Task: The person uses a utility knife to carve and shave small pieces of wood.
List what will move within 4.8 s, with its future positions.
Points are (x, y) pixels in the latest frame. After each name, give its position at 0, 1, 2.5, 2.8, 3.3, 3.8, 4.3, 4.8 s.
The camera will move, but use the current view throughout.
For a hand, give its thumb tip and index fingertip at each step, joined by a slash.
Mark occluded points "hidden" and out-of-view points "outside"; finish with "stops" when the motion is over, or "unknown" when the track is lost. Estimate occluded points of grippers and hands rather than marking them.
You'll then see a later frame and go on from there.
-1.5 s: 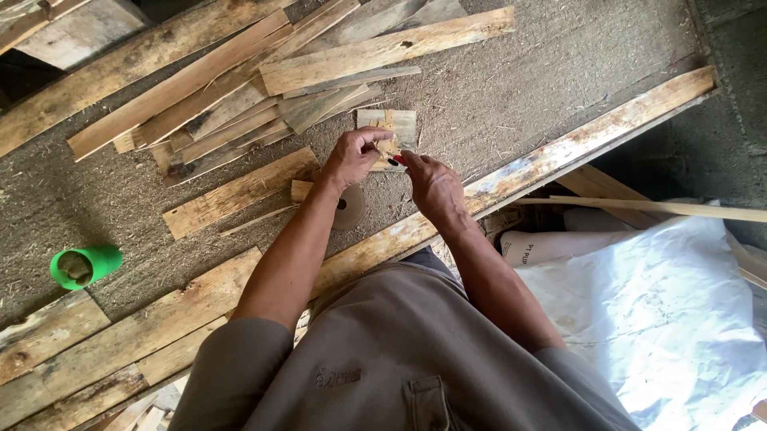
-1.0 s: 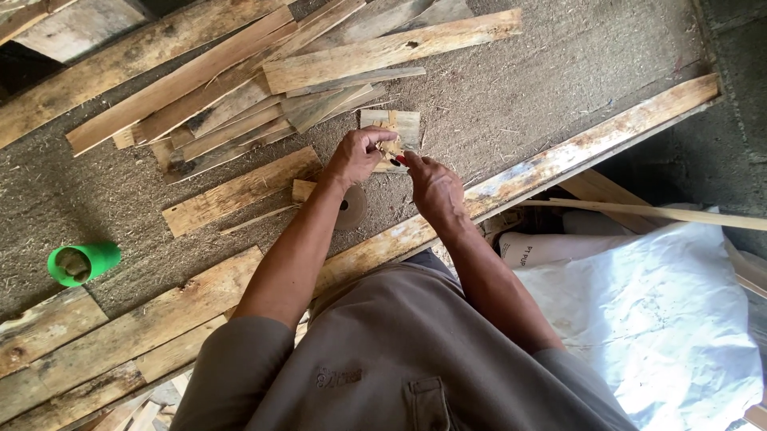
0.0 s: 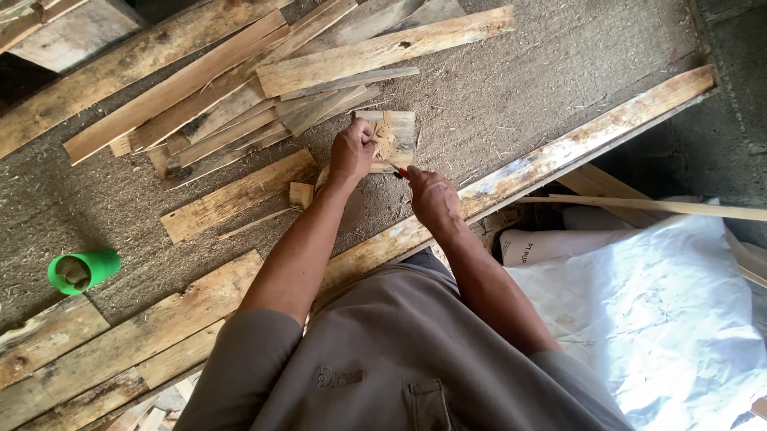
red utility knife: (403, 172) (386, 166) (377, 184) (388, 182) (391, 181) (401, 169) (393, 163) (385, 151)
long strip of brown tape: (381, 146) (295, 205) (298, 224) (289, 250) (250, 250) (332, 232) (357, 173) (367, 175)
left hand: (371, 143)/(369, 134) (245, 181)/(242, 169) (288, 234)/(288, 228) (266, 219)/(256, 224) (272, 231)/(280, 225) (275, 178)/(305, 163) (336, 177)/(340, 171) (367, 183)/(362, 179)
right hand: (418, 176)/(409, 170) (380, 180)/(385, 182) (374, 203)/(381, 204) (380, 199)/(385, 198) (384, 197)/(388, 195) (386, 186)/(387, 186) (372, 165)/(367, 169) (373, 168)/(378, 165)

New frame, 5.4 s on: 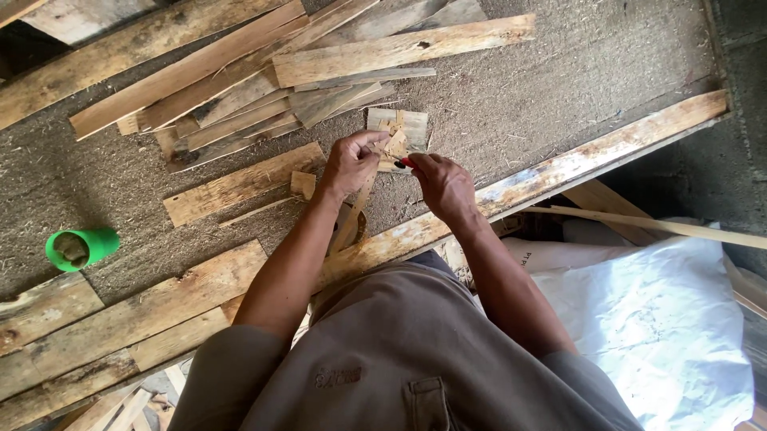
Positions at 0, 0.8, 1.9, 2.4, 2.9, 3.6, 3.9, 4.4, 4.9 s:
red utility knife: (405, 162) (404, 155) (406, 173) (413, 177) (415, 177) (413, 167) (407, 165) stops
long strip of brown tape: (363, 195) (359, 198) (387, 147) (390, 149) (390, 147) (358, 198) stops
right hand: (413, 167)/(409, 160) (412, 161)/(409, 154) (422, 175)/(418, 176) (423, 180)/(419, 181) (423, 183)/(424, 187) (420, 172)/(417, 170) (415, 170)/(411, 167) stops

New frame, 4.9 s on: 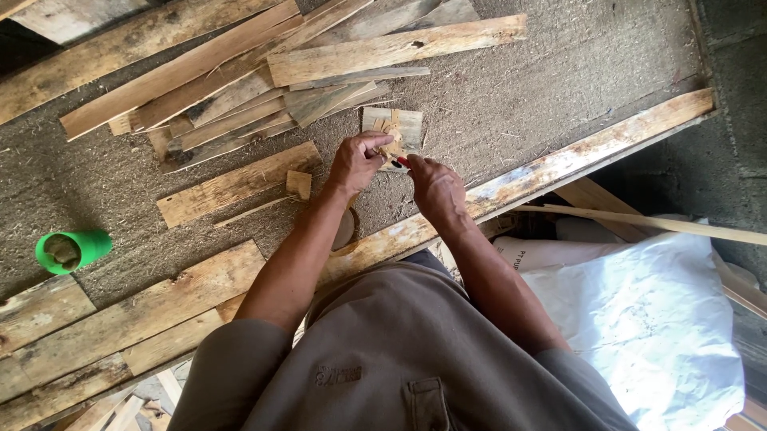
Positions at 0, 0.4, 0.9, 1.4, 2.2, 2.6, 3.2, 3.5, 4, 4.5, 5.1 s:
red utility knife: (401, 162) (404, 165) (414, 176) (416, 175) (405, 167) (404, 166) (402, 164) (406, 168) (419, 169) (405, 164) (402, 163)
long strip of brown tape: (355, 199) (359, 208) (360, 215) (360, 205) (362, 201) (362, 207) (358, 206) (367, 202) (364, 199) (375, 203) (359, 204)
right hand: (409, 167)/(411, 163) (420, 171)/(417, 171) (427, 180)/(425, 184) (426, 180)/(426, 183) (413, 172)/(412, 168) (412, 169)/(412, 167) (418, 165)/(410, 162) (424, 173)/(424, 177) (430, 173)/(428, 173) (413, 168)/(412, 164) (412, 167)/(412, 166)

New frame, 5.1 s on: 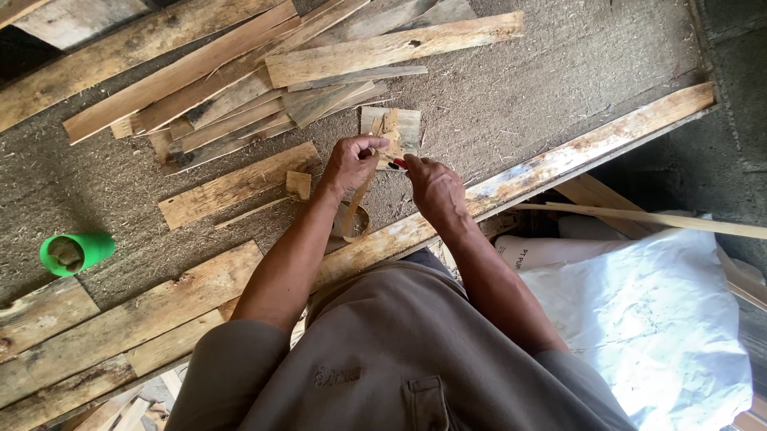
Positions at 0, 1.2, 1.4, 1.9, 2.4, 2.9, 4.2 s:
red utility knife: (399, 163) (399, 171) (406, 172) (412, 173) (415, 170) (411, 167) (399, 164)
long strip of brown tape: (356, 204) (360, 203) (361, 201) (364, 213) (370, 162) (364, 199) (359, 210)
left hand: (378, 156)/(385, 145) (381, 155)/(392, 136) (379, 149)/(385, 135) (376, 146)/(378, 123) (370, 174)/(357, 168) (366, 169)/(362, 169) (376, 168)/(386, 145)
right hand: (409, 167)/(409, 165) (415, 173)/(408, 170) (425, 177)/(420, 175) (422, 178)/(420, 180) (424, 177)/(427, 175) (418, 171)/(415, 169) (409, 168)/(410, 169)

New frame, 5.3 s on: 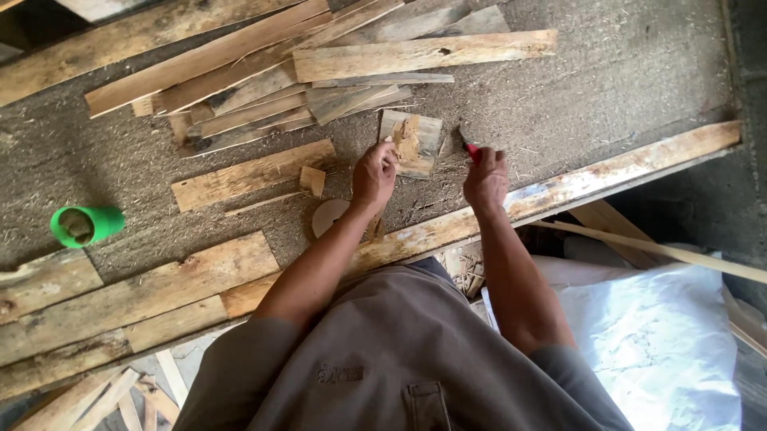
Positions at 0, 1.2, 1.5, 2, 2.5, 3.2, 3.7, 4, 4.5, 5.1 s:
red utility knife: (470, 147) (441, 173) stops
long strip of brown tape: (378, 220) (340, 223) stops
green plastic cup with sponge: (84, 225) (84, 225) (84, 225) (93, 194) (132, 213) (159, 222) (164, 231) (144, 264) stops
short piece of brown tape: hidden hidden hidden hidden hidden hidden hidden hidden (392, 129) (296, 220)
left hand: (389, 166)/(390, 143) (283, 217)/(271, 204) (149, 211)/(99, 227) (134, 184)/(53, 191) (173, 205)/(87, 205) (204, 214)/(122, 207) (211, 213)/(146, 207) (245, 232)/(189, 237) (285, 252)/(261, 246) (304, 227)/(299, 216)
right hand: (477, 160)/(480, 153) (420, 181)/(425, 161) (418, 186)/(420, 168) (426, 192)/(426, 177) (419, 161)/(418, 151) (394, 144)/(391, 137) (396, 139)/(397, 133) (389, 140)/(392, 134) (397, 138)/(397, 139) (299, 219)/(298, 216)

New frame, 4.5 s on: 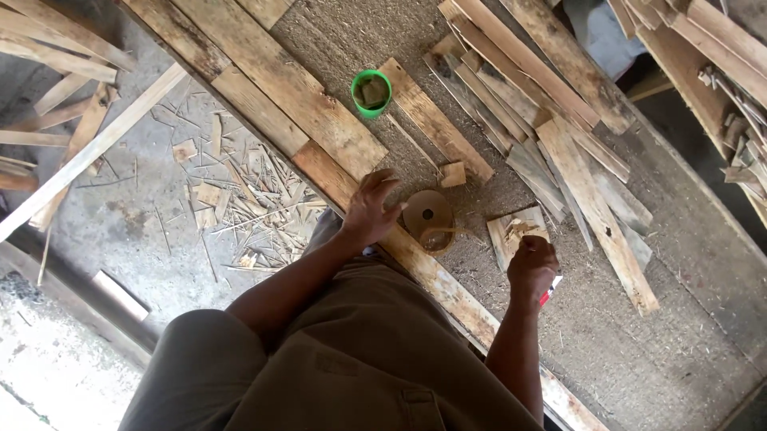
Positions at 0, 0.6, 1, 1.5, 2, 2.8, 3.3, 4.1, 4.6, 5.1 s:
short piece of brown tape: (531, 235) (445, 203) (441, 216) (444, 218) (426, 165) (389, 118) (391, 126) (392, 124) (397, 122) (396, 115)
left hand: (403, 204)/(399, 180) (441, 213)/(445, 202) (439, 211)/(437, 208) (437, 214)/(432, 215) (418, 161)/(414, 167) (365, 125)/(371, 115) (392, 123)/(357, 117) (384, 122)/(379, 106) (388, 122)/(385, 99) (388, 115)/(381, 94)
right hand: (526, 242)/(525, 241) (454, 208)/(453, 204) (450, 220)/(448, 218) (453, 219)/(456, 213) (436, 169)/(436, 166) (405, 122)/(413, 109) (404, 129)/(412, 117) (406, 125)/(419, 112) (408, 119)/(418, 106) (407, 149)/(392, 110)

